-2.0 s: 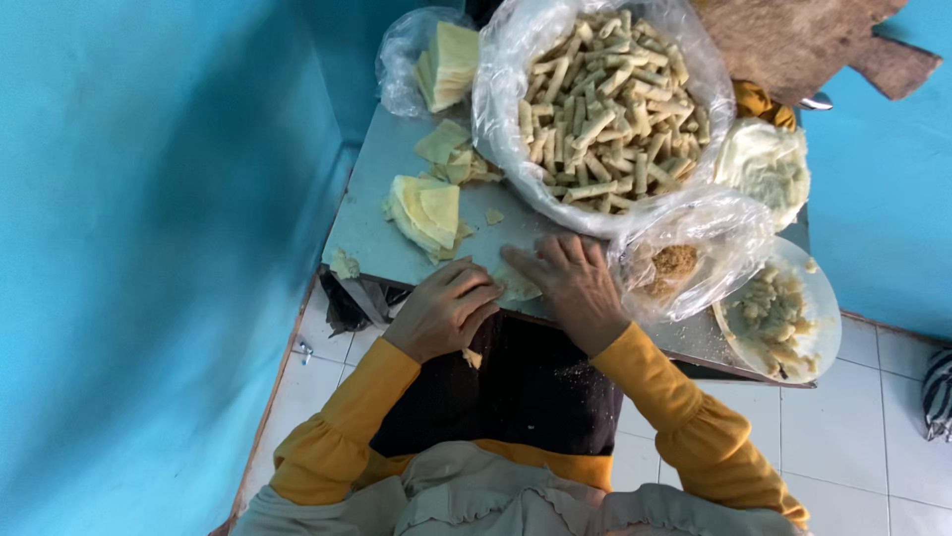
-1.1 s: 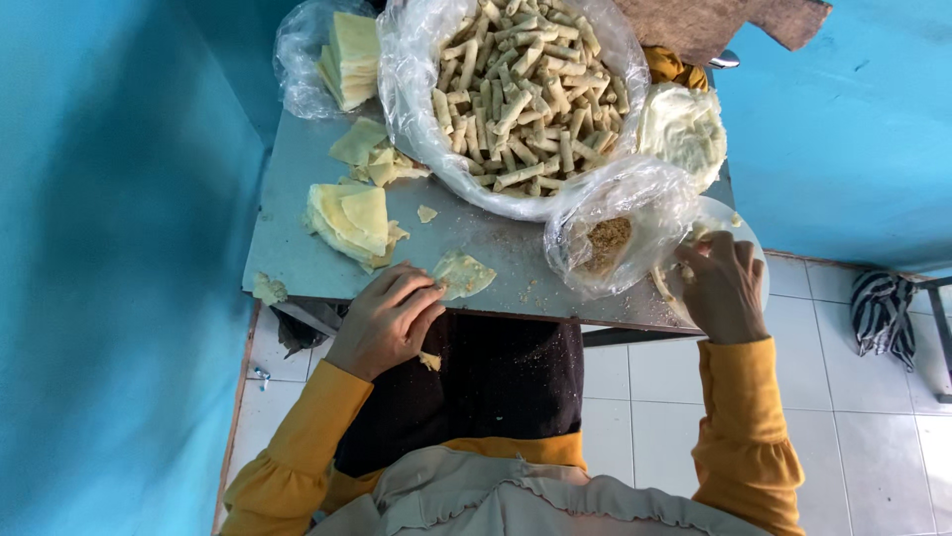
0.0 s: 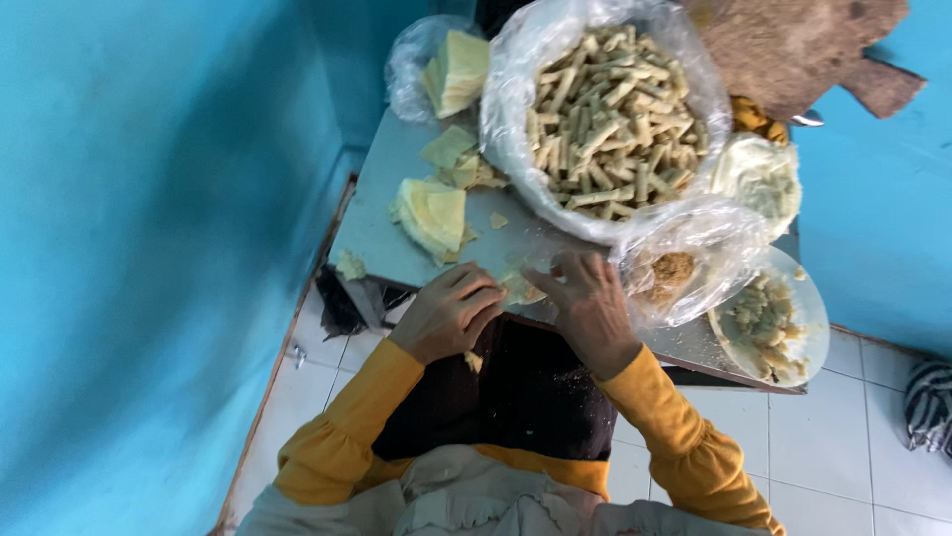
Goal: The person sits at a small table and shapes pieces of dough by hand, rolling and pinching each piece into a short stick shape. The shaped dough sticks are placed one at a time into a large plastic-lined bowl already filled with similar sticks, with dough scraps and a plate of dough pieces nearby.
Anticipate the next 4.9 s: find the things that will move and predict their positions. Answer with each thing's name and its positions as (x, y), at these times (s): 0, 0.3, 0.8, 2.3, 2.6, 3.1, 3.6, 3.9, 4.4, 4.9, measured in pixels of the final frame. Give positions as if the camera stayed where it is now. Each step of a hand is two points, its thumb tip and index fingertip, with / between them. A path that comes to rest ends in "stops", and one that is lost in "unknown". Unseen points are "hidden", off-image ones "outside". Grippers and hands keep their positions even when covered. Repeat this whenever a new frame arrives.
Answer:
thin yellow dough wrapper: (519, 287) (527, 277) (531, 283) (518, 279) (520, 282) (521, 275) (526, 264) (533, 265) (539, 242) (533, 234)
left hand: (500, 310)/(500, 297) (501, 289)/(492, 280) (505, 277)/(495, 269) (501, 303)/(511, 288) (499, 302)/(516, 290) (504, 293)/(514, 281) (516, 272)/(516, 264) (508, 284)/(517, 271) (520, 260)/(526, 246) (514, 269)/(520, 232)
right hand: (570, 289)/(534, 271) (683, 276)/(669, 267) (679, 254)/(681, 244) (545, 282)/(540, 254) (530, 298)/(531, 266) (530, 274)/(527, 241) (533, 271)/(535, 229) (546, 280)/(551, 252) (558, 260)/(558, 218) (555, 265)/(549, 222)

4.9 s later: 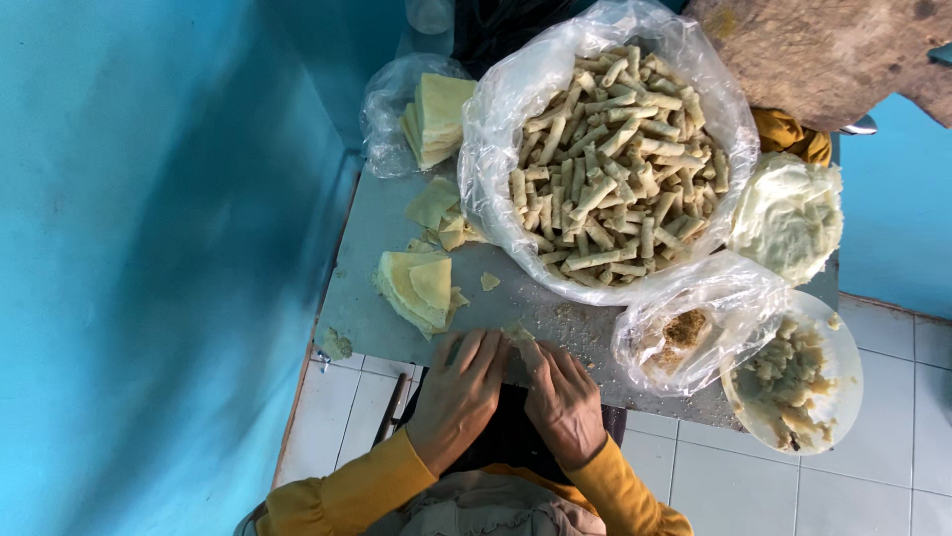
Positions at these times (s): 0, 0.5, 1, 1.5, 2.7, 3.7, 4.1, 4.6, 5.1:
left hand: (496, 378)/(500, 339) (515, 357)/(510, 312) (475, 333)/(469, 291) (418, 302)/(419, 295) (513, 385)/(514, 353) (532, 398)/(535, 373) (516, 401)/(519, 376) (507, 398)/(509, 373) (511, 374)/(508, 366)
right hand: (539, 371)/(530, 334) (548, 364)/(541, 309) (541, 352)/(536, 305) (556, 361)/(533, 320) (598, 375)/(598, 341) (795, 395)/(778, 370) (574, 381)/(547, 343) (548, 378)/(527, 336) (712, 357)/(703, 343)

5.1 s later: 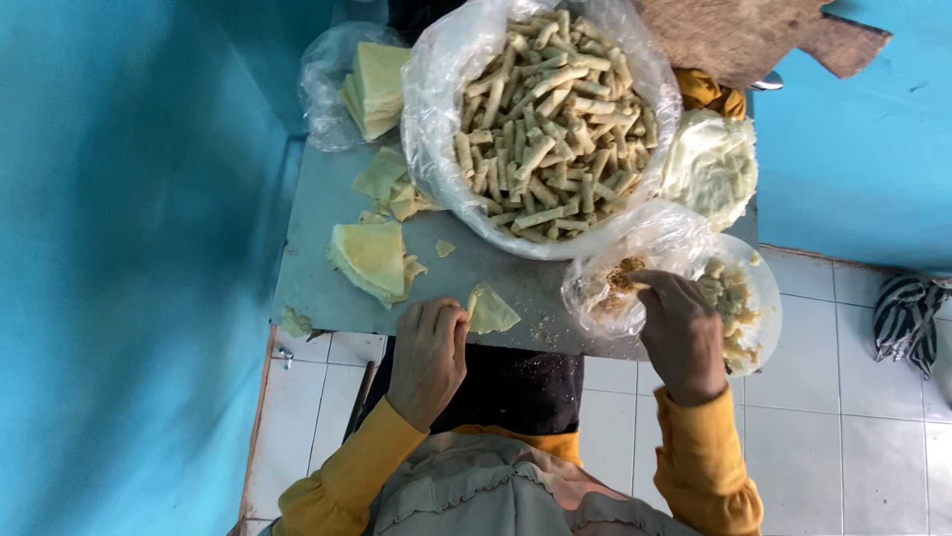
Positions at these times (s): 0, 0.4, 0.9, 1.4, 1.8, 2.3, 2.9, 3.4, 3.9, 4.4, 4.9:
thin yellow dough wrapper: (491, 311) (482, 312) (457, 306) (471, 309) (467, 305) (466, 298) (467, 292) (472, 293) (475, 296) (474, 277) hidden
left hand: (464, 324)/(461, 316) (453, 326)/(448, 308) (434, 326)/(437, 311) (442, 337)/(450, 313) (444, 348)/(457, 314) (455, 318)/(456, 306) (451, 319)/(456, 296) (457, 315)/(458, 300) (460, 323)/(460, 307) (468, 300)/(446, 254) (330, 273)/(317, 236)
right hand: (643, 290)/(634, 278) (617, 257)/(620, 255) (469, 326)/(452, 311) (502, 314)/(502, 301) (497, 317)/(488, 296) (477, 306)/(471, 291) (477, 304)/(473, 278) (493, 318)/(478, 284) (497, 314)/(480, 288) (503, 305)/(490, 254) (523, 234)/(515, 200)

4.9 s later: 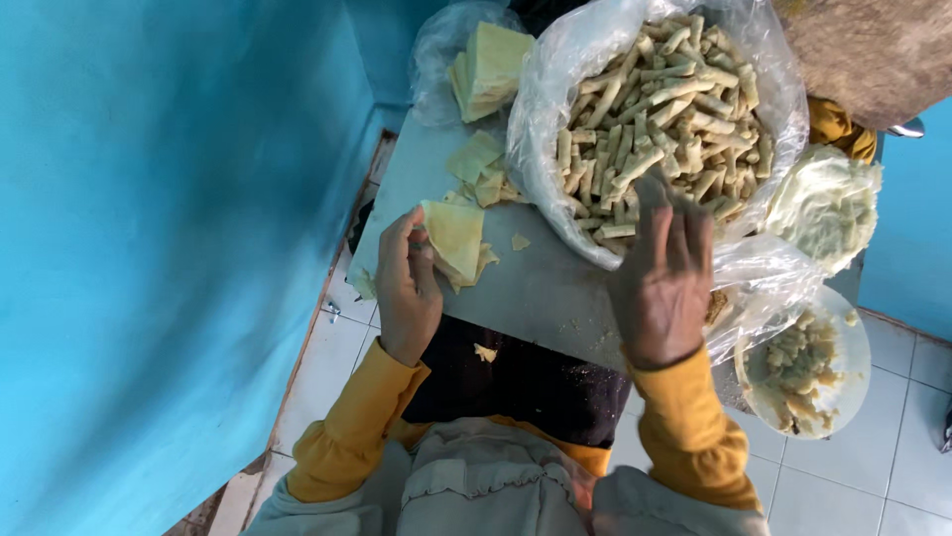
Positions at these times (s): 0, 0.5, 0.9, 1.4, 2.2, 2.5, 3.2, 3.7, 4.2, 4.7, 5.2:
thin yellow dough wrapper: (454, 235) (446, 233) (446, 238) (561, 307) (584, 322) (583, 321) (556, 319) (571, 318) (583, 321) (570, 318) (551, 307)
left hand: (423, 248)/(420, 209) (429, 245)/(412, 210) (428, 245)/(410, 215) (532, 354)/(537, 323) (564, 351)/(556, 330) (560, 349)/(557, 330) (537, 338)/(538, 326) (541, 338)/(546, 327) (556, 340)/(558, 330) (540, 337)/(544, 326) (531, 338)/(530, 327)
right hand: (628, 246)/(631, 210) (455, 231)/(465, 198) (466, 239)/(471, 210) (581, 336)/(573, 314) (799, 376)/(782, 342) (795, 352)/(791, 340) (589, 322)/(559, 280) (642, 364)/(612, 335) (731, 312)/(737, 299) (726, 302)/(740, 291) (571, 342)/(552, 321)

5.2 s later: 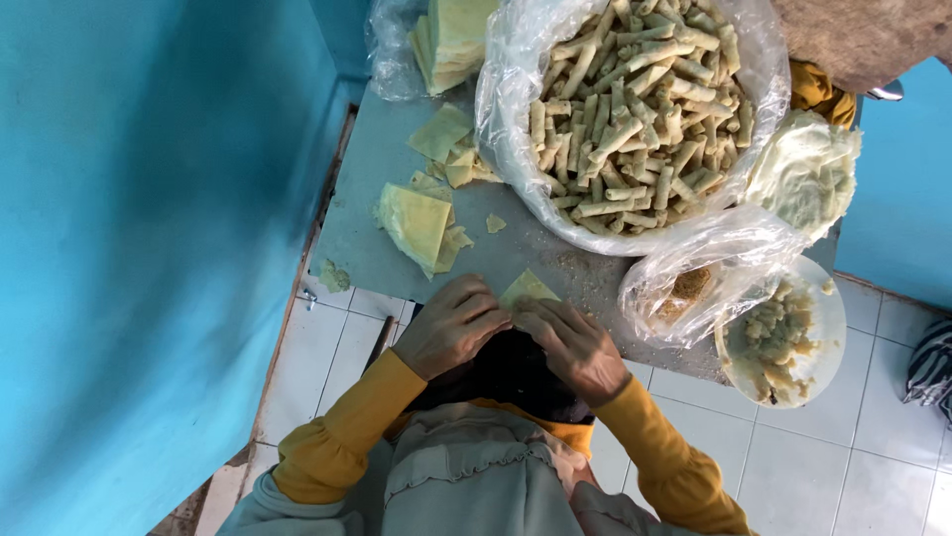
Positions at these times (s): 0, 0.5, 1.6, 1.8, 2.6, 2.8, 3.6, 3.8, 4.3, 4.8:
left hand: (507, 328)/(505, 317) (507, 324)/(504, 318) (511, 334)/(516, 316) (511, 333)/(515, 314) (507, 317)/(516, 307) (514, 325)/(522, 307) (519, 302)/(526, 290) (513, 316)/(520, 295) (513, 322)/(519, 292) (523, 310)/(521, 270)
right hand: (548, 330)/(527, 310) (563, 345)/(553, 320) (558, 330)/(563, 308) (558, 330)/(558, 308) (540, 312)/(539, 282) (543, 302)/(538, 251) (553, 310)/(554, 260) (553, 314)/(555, 276) (551, 306)/(551, 269) (544, 313)/(542, 265)

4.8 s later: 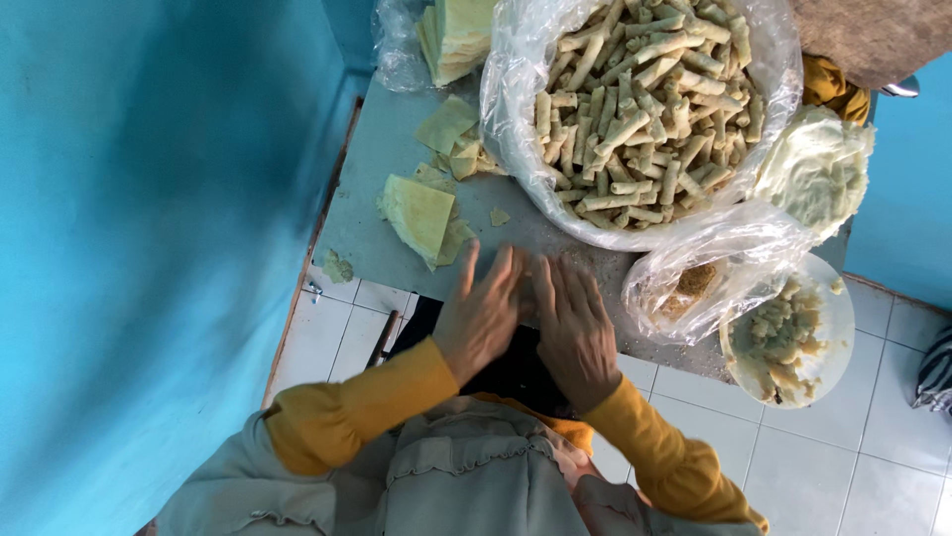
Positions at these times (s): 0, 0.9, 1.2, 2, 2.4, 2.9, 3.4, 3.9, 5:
thin yellow dough wrapper: hidden (390, 207) (398, 211) (550, 295) (555, 296) (553, 298) (538, 303) (526, 297) (527, 299)
left hand: (524, 303)/(524, 263) (376, 251)/(363, 214) (400, 235)/(370, 202) (529, 328)/(534, 309) (537, 330)/(539, 312) (531, 333)/(535, 316) (516, 335)/(520, 317) (507, 332)/(510, 313) (499, 311)/(488, 302)
right hand: (545, 307)/(544, 257) (393, 248)/(401, 189) (412, 217)/(415, 188) (777, 340)/(767, 312) (776, 343)/(760, 309) (770, 344)/(753, 314) (707, 338)/(677, 306) (562, 306)/(548, 256) (693, 274)/(705, 264)

